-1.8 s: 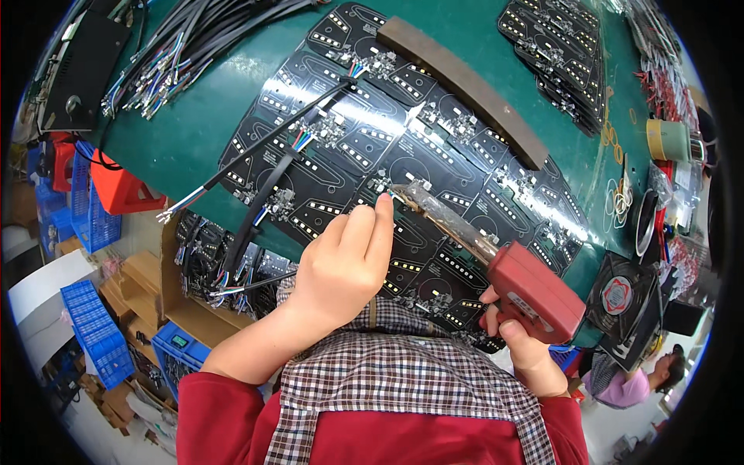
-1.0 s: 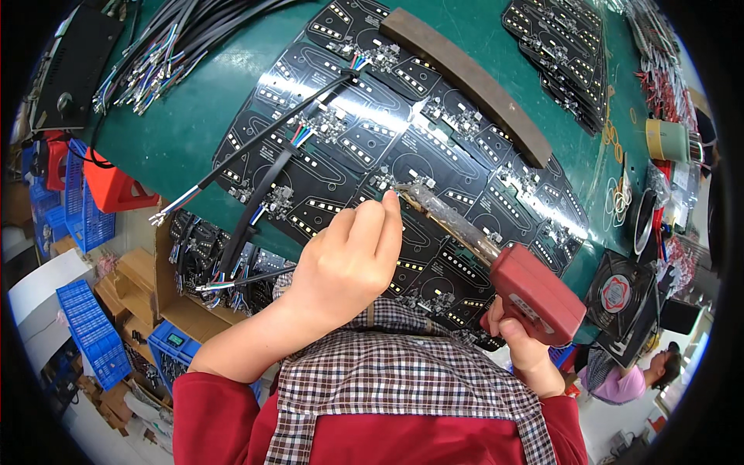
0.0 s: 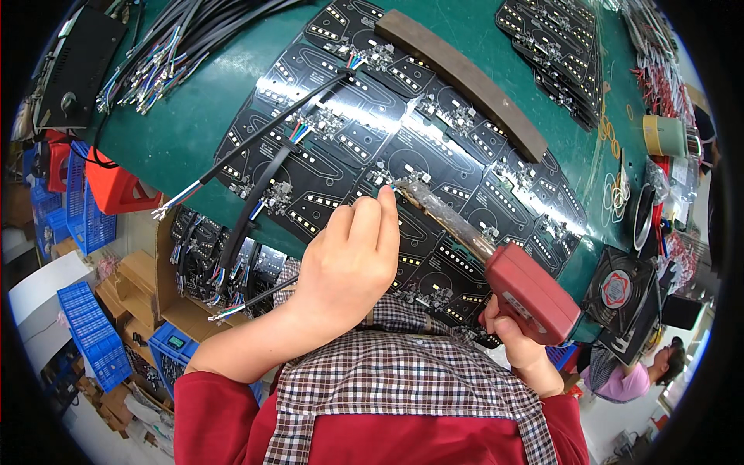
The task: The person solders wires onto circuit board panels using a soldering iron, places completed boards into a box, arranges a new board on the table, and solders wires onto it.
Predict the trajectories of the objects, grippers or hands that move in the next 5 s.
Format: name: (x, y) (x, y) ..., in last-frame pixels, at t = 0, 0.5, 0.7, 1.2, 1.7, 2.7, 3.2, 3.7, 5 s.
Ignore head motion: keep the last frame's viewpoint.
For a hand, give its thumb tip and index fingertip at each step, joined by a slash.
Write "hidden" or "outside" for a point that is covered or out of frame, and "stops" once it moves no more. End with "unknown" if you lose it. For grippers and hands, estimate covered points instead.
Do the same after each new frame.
red soldering gun: (514, 277) (516, 279) (514, 277) (519, 281) (510, 280) (508, 278) (626, 236) (617, 235) (559, 203)
black cable with colored wire ends: (277, 288) (282, 294) (281, 293) (287, 301) (292, 306) (293, 305) (368, 235) stops
black cable with colored wire ends: hidden hidden hidden hidden hidden hidden (241, 18) (247, 18) (306, 195)
left hand: (370, 231)/(381, 190) (373, 236)/(385, 198) (373, 237)/(384, 196) (374, 235)/(386, 199) (378, 233)/(388, 198) (383, 229)/(391, 197) (352, 264)/(372, 182) (318, 5)/outside (403, 166)/(425, 125)
right hand: (481, 323)/(499, 261) (486, 326)/(499, 264) (482, 324)/(495, 264) (490, 326)/(505, 262) (472, 324)/(479, 291) (473, 327)/(488, 279) (613, 280)/(620, 225) (600, 275)/(606, 227) (542, 256)/(543, 201)

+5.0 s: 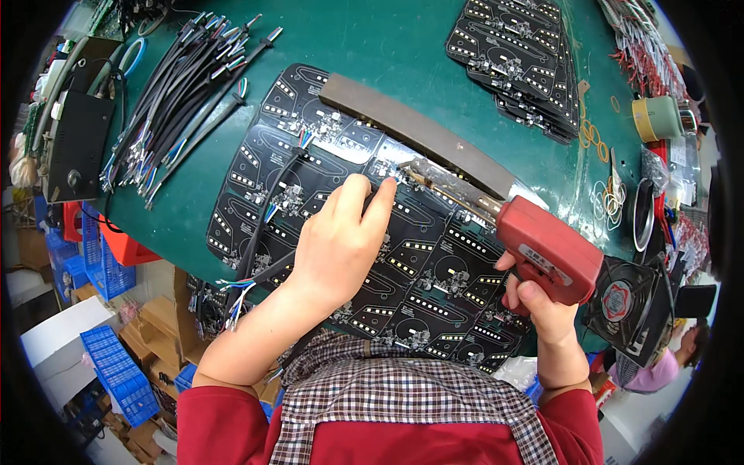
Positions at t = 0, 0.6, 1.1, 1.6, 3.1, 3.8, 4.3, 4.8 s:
red soldering gun: (529, 236) (524, 236) (533, 238) (526, 235) (525, 248) (529, 249) (530, 252) (522, 257)
black cable with colored wire ends: (280, 265) (282, 268) (290, 272) (291, 270) (296, 274) stops
left hand: (371, 221)/(384, 181) (372, 219)/(382, 181) (375, 219)/(384, 182) (377, 218)/(384, 183) (383, 215)/(388, 188) stops
right hand: (511, 293)/(513, 235) (506, 294)/(505, 249) (521, 292)/(516, 239) (511, 287)/(509, 250) (507, 295)/(511, 252) (507, 304)/(511, 255) (504, 316)/(509, 253) (495, 307)/(510, 250)

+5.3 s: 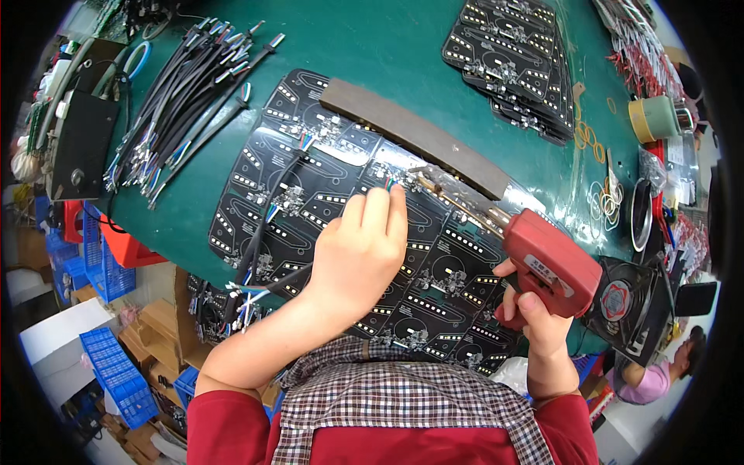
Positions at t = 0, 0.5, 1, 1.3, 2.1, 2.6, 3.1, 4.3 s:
red soldering gun: (535, 249) (575, 274) (611, 342) (534, 357) (509, 359) (527, 365) (562, 355) (508, 393)
black cable with colored wire ends: (298, 276) (332, 264) stops
black cable with colored wire ends: (199, 142) (187, 161) (136, 24) (450, 391) (421, 407) (426, 413) (405, 398) (304, 380)
left hand: (384, 224)/(389, 191) (249, 111)/(243, 98) (123, 34)/(138, 19) (470, 391)/(472, 388) (452, 395)/(449, 395) (446, 408)/(443, 407) (438, 369)/(448, 359) (377, 362)/(399, 340)
right hand: (520, 297)/(521, 238) (556, 315)/(564, 263) (562, 406)/(589, 328) (457, 394)/(550, 354) (461, 385)/(530, 352) (456, 406)/(529, 346) (504, 389)/(539, 348) (487, 421)/(489, 374)

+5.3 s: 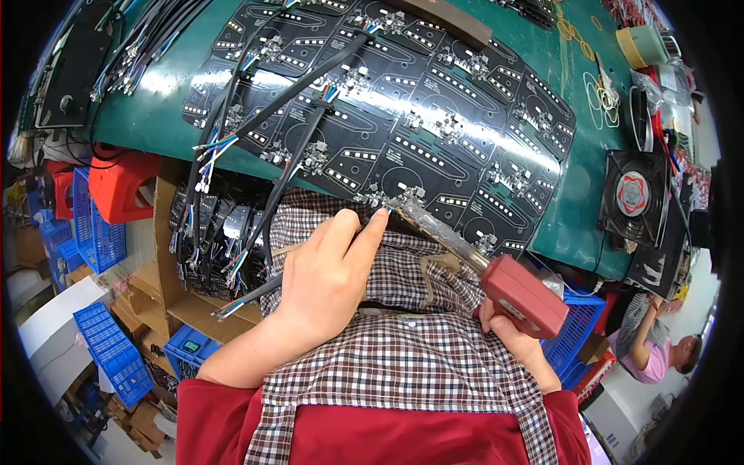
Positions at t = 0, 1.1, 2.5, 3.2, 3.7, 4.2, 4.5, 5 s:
red soldering gun: (508, 285) (517, 281) (527, 292) (517, 289) (504, 297) (508, 294) (501, 297) (563, 268)
black cable with colored wire ends: (269, 287) (272, 270) (262, 251) (284, 252) (285, 253) (285, 253) (287, 251) (356, 243)
left hand: (356, 252)/(379, 213) (358, 251)/(384, 212) (354, 248)/(380, 212) (365, 250)/(385, 220) (366, 253)/(386, 217) (370, 253)/(390, 219) (375, 249)/(391, 216) (398, 254)/(394, 223)
right hand: (476, 325)/(487, 272) (498, 326)/(498, 261) (501, 332)/(493, 285) (491, 328)/(494, 272) (477, 316)/(491, 278) (477, 328)/(488, 291) (478, 317)/(492, 281) (543, 307)/(539, 253)

